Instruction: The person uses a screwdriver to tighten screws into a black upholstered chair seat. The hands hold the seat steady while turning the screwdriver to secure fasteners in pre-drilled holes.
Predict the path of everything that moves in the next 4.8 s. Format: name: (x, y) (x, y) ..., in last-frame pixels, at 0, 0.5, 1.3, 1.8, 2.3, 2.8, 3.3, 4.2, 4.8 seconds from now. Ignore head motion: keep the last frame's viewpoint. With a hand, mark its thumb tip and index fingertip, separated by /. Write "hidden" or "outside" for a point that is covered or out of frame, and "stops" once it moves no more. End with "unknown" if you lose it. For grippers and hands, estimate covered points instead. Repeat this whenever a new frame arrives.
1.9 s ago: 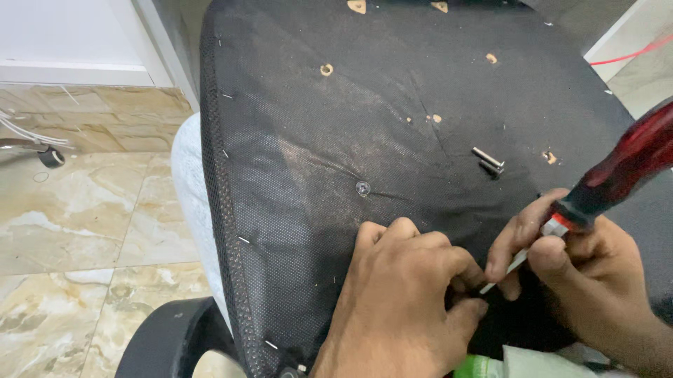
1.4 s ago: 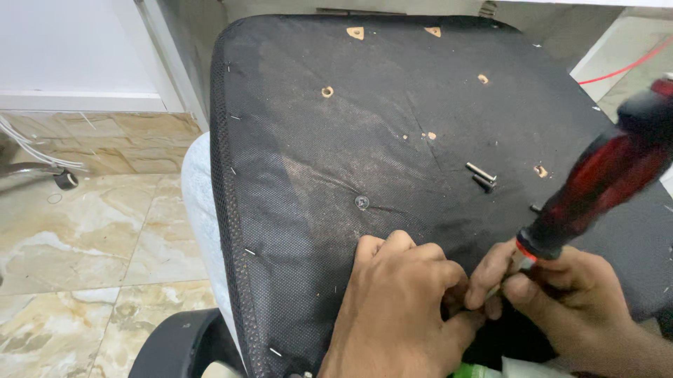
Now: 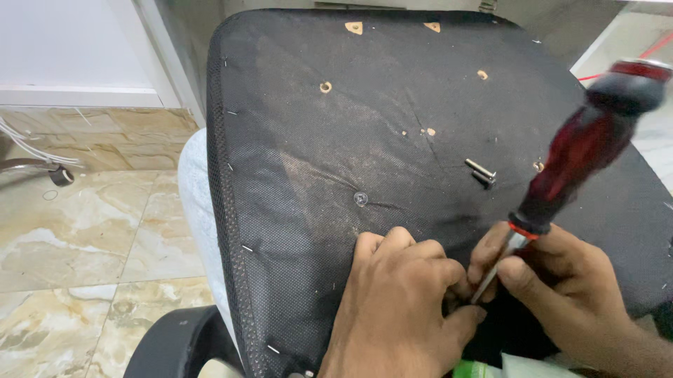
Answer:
red and black screwdriver: (547, 197) (569, 223) (575, 221) (561, 204) (555, 202) (550, 202) (555, 205) (635, 151) (672, 131)
left hand: (474, 324)/(459, 304) (471, 317)/(452, 304) (481, 328)/(461, 306) (479, 321)/(461, 307) (480, 313)/(454, 305) (472, 323)/(450, 309) (476, 323)/(456, 306) (528, 283)/(516, 273) (497, 236)/(489, 240)
right hand: (506, 264)/(493, 259) (510, 278)/(494, 269) (495, 284)/(498, 269) (498, 272)/(498, 255) (508, 275)/(494, 262) (508, 275)/(490, 266) (530, 257)/(493, 266) (601, 183)/(581, 195) (650, 151)/(623, 163)

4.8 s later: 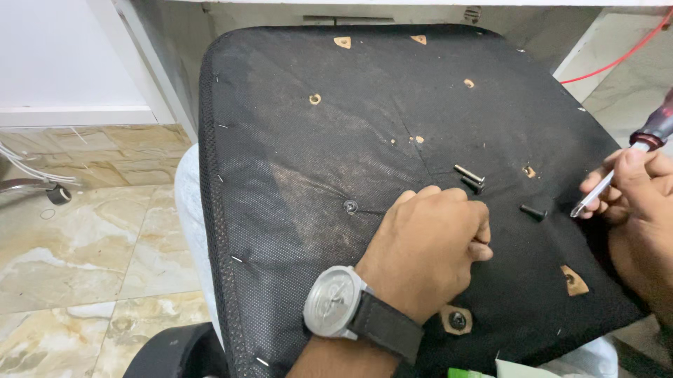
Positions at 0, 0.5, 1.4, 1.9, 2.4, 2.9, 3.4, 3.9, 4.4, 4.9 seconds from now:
red and black screwdriver: (652, 134) (653, 138) (648, 138) (653, 149) (645, 147) (637, 221) (655, 204) (653, 195) (654, 232) (653, 185)
black screw: hidden (622, 299) hidden hidden (574, 281) (574, 269) hidden hidden hidden (583, 272)
left hand: (486, 241)/(478, 246) (607, 343)/(572, 278) (623, 309)/(640, 299) (558, 234)/(538, 227) (584, 294)/(579, 291) (588, 285)/(562, 267) (581, 277)/(558, 267) (583, 278)/(556, 269) (585, 288)/(558, 265) (584, 289)/(549, 270)
right hand: (632, 154)/(608, 167) (622, 156)/(607, 187) (624, 160)/(613, 184) (626, 175)/(610, 198) (623, 174)/(607, 196) (655, 206)/(603, 232) (641, 232)/(615, 232) (633, 217)/(607, 227) (612, 246)/(604, 239) (605, 240)/(592, 241)

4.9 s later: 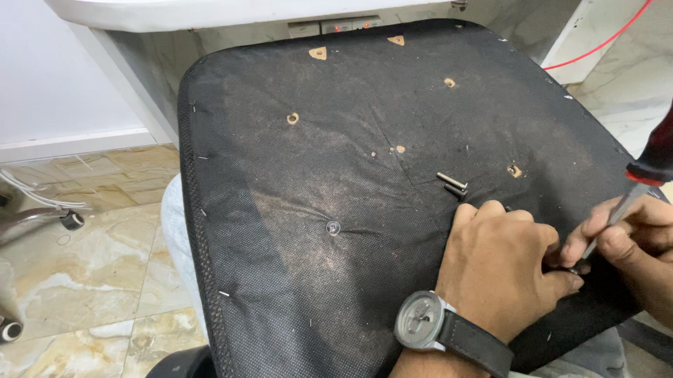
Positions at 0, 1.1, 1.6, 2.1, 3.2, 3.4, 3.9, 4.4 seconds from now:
red and black screwdriver: (652, 166) (652, 166) (635, 160) (643, 165) (654, 168) (642, 159) (634, 155) (654, 165)
black screw: (577, 270) (572, 270) hidden hidden (566, 260) stops
left hand: (580, 289)/(542, 269) (579, 294)/(546, 262) (574, 282)/(539, 262) (572, 279)/(543, 259) (580, 281)/(546, 248) (579, 283)/(544, 251) (585, 281)/(548, 250) (584, 279)/(549, 251)
right hand: (605, 228)/(592, 230) (606, 233)/(576, 233) (589, 237)/(576, 214) (606, 228)/(595, 218) (604, 229)/(571, 225) (607, 229)/(574, 222) (598, 231)/(588, 225) (608, 230)/(586, 227)

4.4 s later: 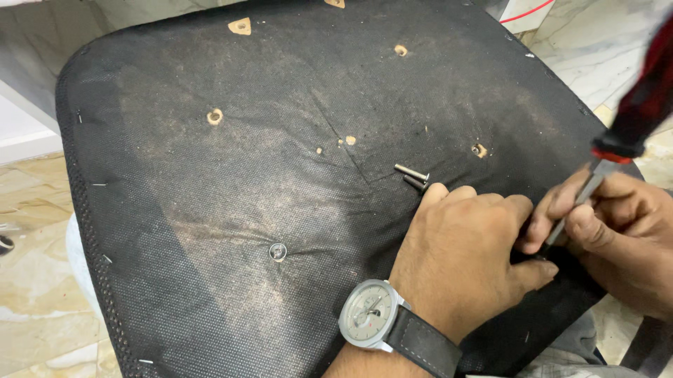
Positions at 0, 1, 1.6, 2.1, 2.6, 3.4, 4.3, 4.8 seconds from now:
red and black screwdriver: (623, 139) (648, 140) (650, 152) (635, 137) (651, 147) (655, 147) (621, 219) (657, 194)
black screw: (539, 256) hidden (551, 263) (553, 259) (544, 256) (562, 262) (561, 261) (564, 267)
left hand: (554, 277)/(516, 247) (558, 284)/(527, 253) (560, 288)/(533, 266) (561, 278)/(534, 259) (553, 282)/(529, 258) (571, 284)/(552, 261) (560, 273)/(550, 264) (566, 287)/(546, 266)
right hand: (576, 212)/(553, 210) (638, 160)/(587, 198) (646, 176)/(599, 209) (619, 203)/(564, 198) (598, 209)/(574, 205) (647, 181)/(603, 212) (660, 196)/(624, 214) (633, 210)/(597, 219)

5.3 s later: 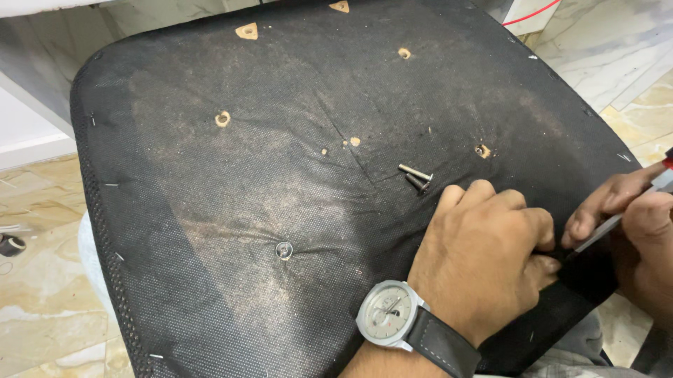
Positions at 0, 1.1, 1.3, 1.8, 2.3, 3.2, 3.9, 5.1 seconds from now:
red and black screwdriver: (665, 173) (624, 224) (661, 178) (662, 184) (659, 163) (647, 145) (652, 145) (661, 154)
left hand: (555, 267)/(542, 253) (547, 274)/(534, 267) (559, 281)/(541, 263) (556, 280)/(534, 268) (562, 282)/(537, 252) (567, 278)/(535, 257) (568, 283)/(544, 259) (569, 279)/(538, 264)
right hand: (648, 194)/(618, 216) (633, 209)/(604, 201) (643, 209)/(612, 223) (647, 204)/(619, 223) (626, 206)/(593, 201) (617, 208)/(591, 195) (618, 204)/(592, 198) (600, 215)/(583, 208)

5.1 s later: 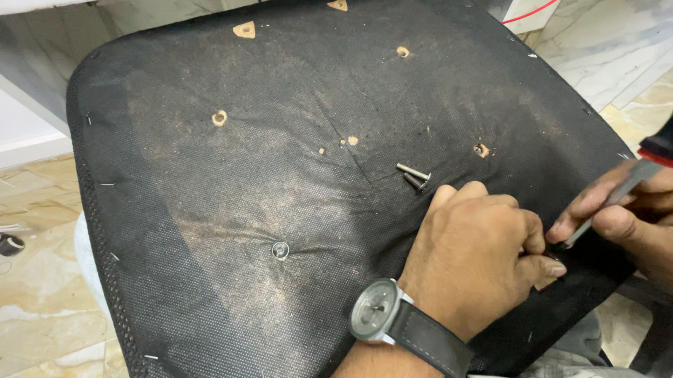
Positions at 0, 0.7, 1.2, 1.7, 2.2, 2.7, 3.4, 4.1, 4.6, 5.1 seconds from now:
red and black screwdriver: (659, 149) (656, 159) (653, 146) (657, 164) (662, 160) (662, 161) (658, 177) (649, 149) (650, 139) (655, 147)
black screw: (555, 249) (539, 252) (545, 256) (554, 250) (559, 249) (550, 258) (551, 258) (556, 257) (550, 255) (549, 258)
left hand: (565, 277)/(534, 262) (563, 280)/(536, 254) (593, 295)/(540, 264) (581, 272)/(534, 254) (568, 270)/(545, 254) (564, 280)/(545, 260) (564, 281)/(539, 260) (568, 278)/(539, 260) (564, 279)/(538, 257) (567, 285)/(533, 254)
right hand: (599, 212)/(581, 204) (586, 220)/(580, 209) (621, 185)/(594, 211) (644, 182)/(608, 211) (641, 181)/(599, 205) (646, 186)/(606, 211) (646, 196)/(618, 213) (616, 202)/(596, 213) (611, 203)/(588, 204) (598, 217)/(592, 202)

